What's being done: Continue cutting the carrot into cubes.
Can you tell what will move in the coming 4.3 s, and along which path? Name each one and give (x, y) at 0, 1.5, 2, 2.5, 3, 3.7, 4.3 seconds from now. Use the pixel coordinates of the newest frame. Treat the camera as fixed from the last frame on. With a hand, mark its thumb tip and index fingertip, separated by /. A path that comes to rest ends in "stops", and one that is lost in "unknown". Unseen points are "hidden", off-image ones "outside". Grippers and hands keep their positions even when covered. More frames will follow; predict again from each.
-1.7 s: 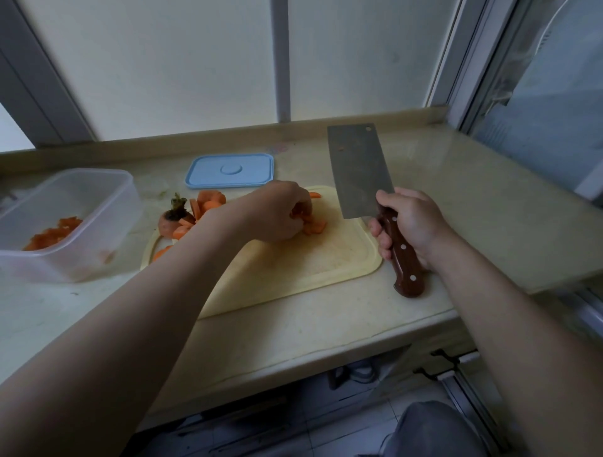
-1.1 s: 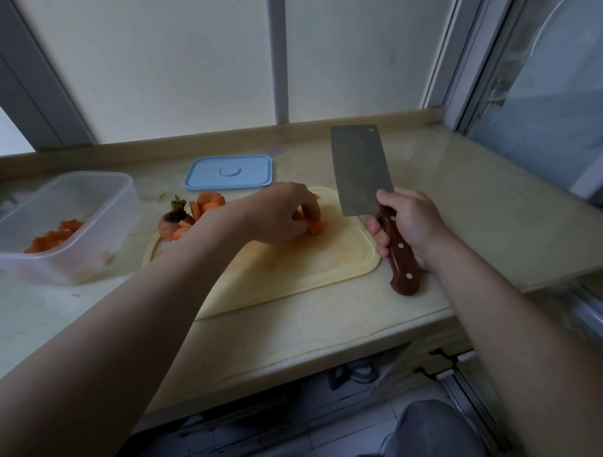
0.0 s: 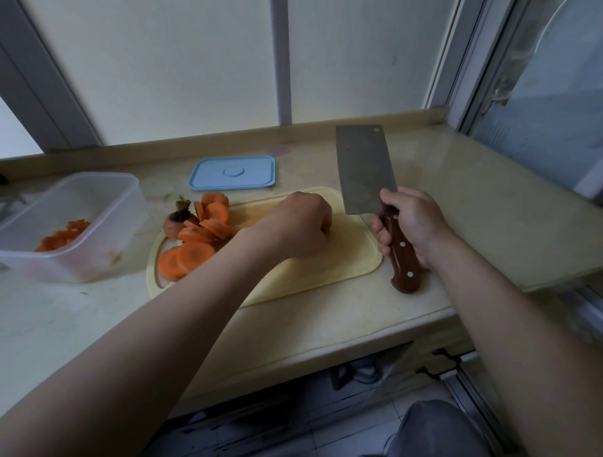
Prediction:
cleaver with brown wooden handle: (372, 192) (373, 192) (372, 192) (373, 193) (374, 190) (373, 192) (367, 214)
bunch of small cut carrot pieces: (322, 227) (312, 224) stops
small carrot strip: (315, 196) (315, 196) (315, 196) (315, 196) (315, 194) (308, 218) hidden
left hand: (317, 227)/(328, 226) (298, 228)/(310, 205) (320, 229)/(325, 216) (303, 186)/(309, 173) (311, 191)/(317, 191) (313, 229)/(313, 205) (310, 229)/(312, 211)
right hand: (379, 193)/(376, 205) (378, 192)/(376, 204) (379, 193)/(376, 203) (379, 193)/(376, 205) (381, 192)/(376, 202) (379, 192)/(379, 203) (384, 218)/(367, 214)

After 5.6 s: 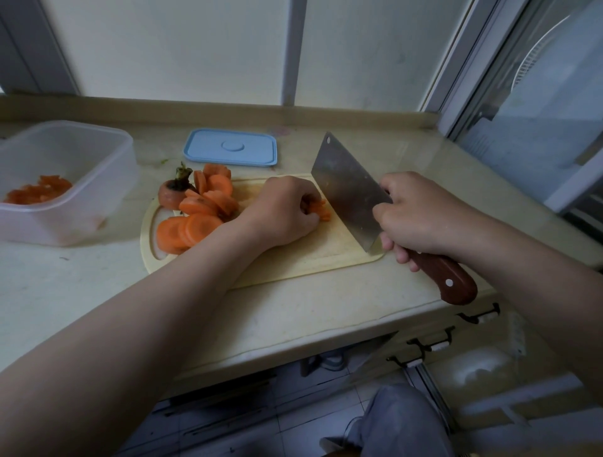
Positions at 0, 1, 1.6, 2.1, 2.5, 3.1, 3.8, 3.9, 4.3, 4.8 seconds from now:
cleaver with brown wooden handle: (367, 207) (366, 214) (347, 212) (362, 204) (360, 212) (358, 214) (338, 209) (345, 215) (363, 207) (387, 216)
right hand: (385, 209)/(368, 208) (391, 219)/(376, 216) (365, 223)/(356, 223) (382, 208)/(365, 191) (375, 213)/(360, 193) (377, 217)/(358, 208) (358, 219)/(347, 216) (362, 225)/(347, 215) (375, 205)/(365, 205) (400, 215)/(399, 217)

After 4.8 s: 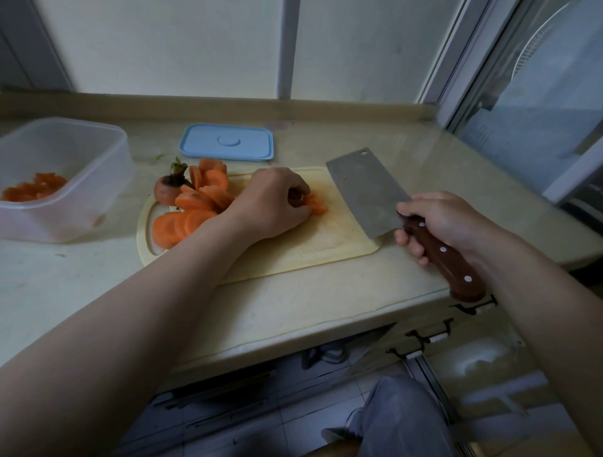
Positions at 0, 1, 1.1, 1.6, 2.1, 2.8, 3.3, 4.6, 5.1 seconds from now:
cleaver with brown wooden handle: (383, 208) (362, 193) (372, 194) (370, 216) (382, 203) (381, 203) (384, 200) (383, 199) (389, 197)
left hand: (311, 204)/(309, 186) (278, 150)/(302, 163) (284, 154)/(302, 167) (291, 176)/(307, 172) (292, 187)/(294, 157) (311, 185)/(319, 160) (307, 165)/(313, 150) (307, 147)/(331, 172) (292, 169)/(302, 150)
right hand: (397, 208)/(396, 210) (372, 193)/(375, 206) (381, 193)/(383, 206) (381, 211)/(378, 219) (394, 203)/(402, 219) (392, 203)/(395, 219) (398, 200)/(403, 218) (398, 196)/(394, 212) (401, 196)/(395, 211)

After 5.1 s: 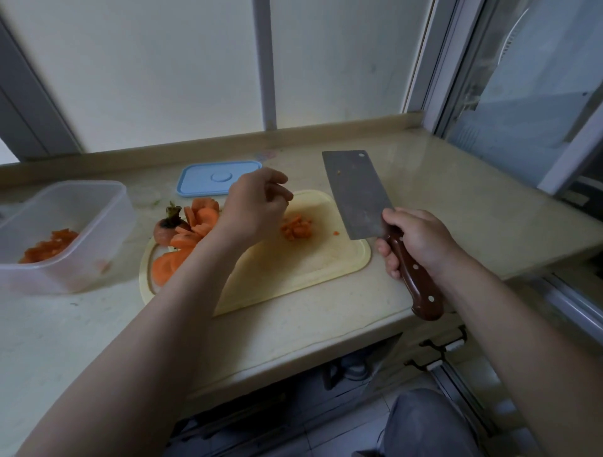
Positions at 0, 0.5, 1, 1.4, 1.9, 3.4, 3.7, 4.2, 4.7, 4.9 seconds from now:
cleaver with brown wooden handle: (369, 214) (375, 212) (378, 208) (379, 209) (391, 250) (61, 224) (108, 207) (302, 209) (319, 217) (319, 216)
bunch of small cut carrot pieces: (297, 228) (297, 228) (297, 228) (297, 228) hidden (56, 243) (49, 245) stops
round carrot slices, small stack: (204, 230) (204, 230) (204, 230) (204, 230) (204, 230) hidden hidden hidden (222, 233) (224, 231)
left hand: (275, 199)/(283, 179) (256, 186)/(271, 180) (266, 186)/(272, 190) (280, 210)/(296, 207) (310, 214)/(305, 228) (30, 179)/(35, 200) (8, 210)/(25, 206) (204, 213)/(213, 196) (213, 237)/(211, 238) (212, 235)/(216, 238)
right hand: (381, 211)/(377, 226) (388, 208)/(377, 221) (391, 207)/(380, 219) (393, 208)/(382, 221) (402, 243)/(394, 254) (81, 226)/(55, 230) (132, 207)/(115, 203) (301, 213)/(309, 216) (319, 222)/(322, 225) (318, 221)/(323, 224)

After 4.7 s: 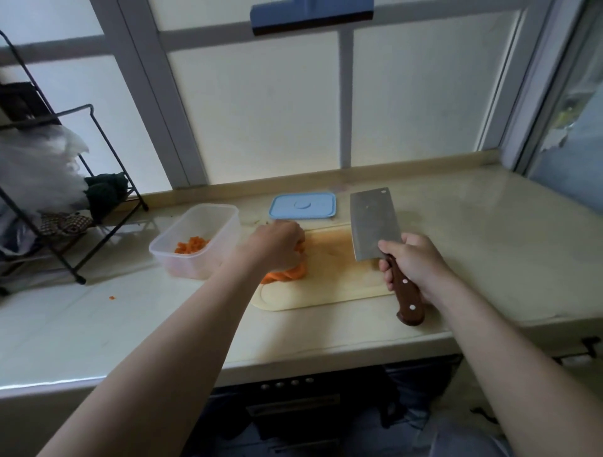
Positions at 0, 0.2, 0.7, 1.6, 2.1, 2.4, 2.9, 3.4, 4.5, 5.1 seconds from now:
cleaver with brown wooden handle: (381, 241) (381, 241) (389, 237) (401, 231) (403, 230) (404, 230) (424, 240) (409, 254) (400, 255) (406, 247)
round carrot slices, small stack: (301, 248) (303, 247) (339, 233) (343, 249) (351, 248) (349, 249) (371, 245) stops
left hand: (295, 250)/(293, 250) (294, 248)/(297, 251) (338, 230)/(342, 226) (344, 244)/(340, 222) (348, 252)/(356, 250) (350, 254)/(358, 244) (375, 246)/(372, 229) (366, 250)/(367, 243) stops
right hand: (380, 245)/(382, 248) (380, 244)/(384, 247) (387, 240)/(387, 244) (400, 235)/(400, 241) (402, 235)/(402, 240) (402, 234)/(404, 241) (437, 243)/(428, 246) (415, 250)/(412, 256) (412, 267)/(384, 211) (414, 249)/(386, 194)

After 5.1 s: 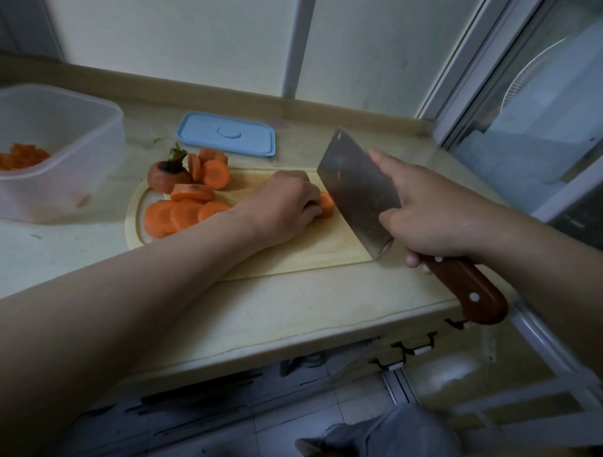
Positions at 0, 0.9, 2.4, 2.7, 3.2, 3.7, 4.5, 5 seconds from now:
cleaver with brown wooden handle: (379, 209) (365, 199) (356, 199) (371, 202) (363, 212) (343, 202) (365, 206) (363, 208)
left hand: (323, 204)/(317, 203) (323, 205)/(316, 198) (312, 203)/(313, 203) (314, 202)/(312, 202) (311, 202)/(313, 202) (312, 205)/(313, 204) (309, 202)/(314, 204) (308, 200)/(316, 202)
right hand: (388, 213)/(366, 135) (371, 205)/(353, 130) (366, 208)/(346, 134) (381, 206)/(359, 132) (367, 214)/(337, 142) (353, 212)/(333, 140) (373, 204)/(347, 135) (370, 209)/(342, 140)

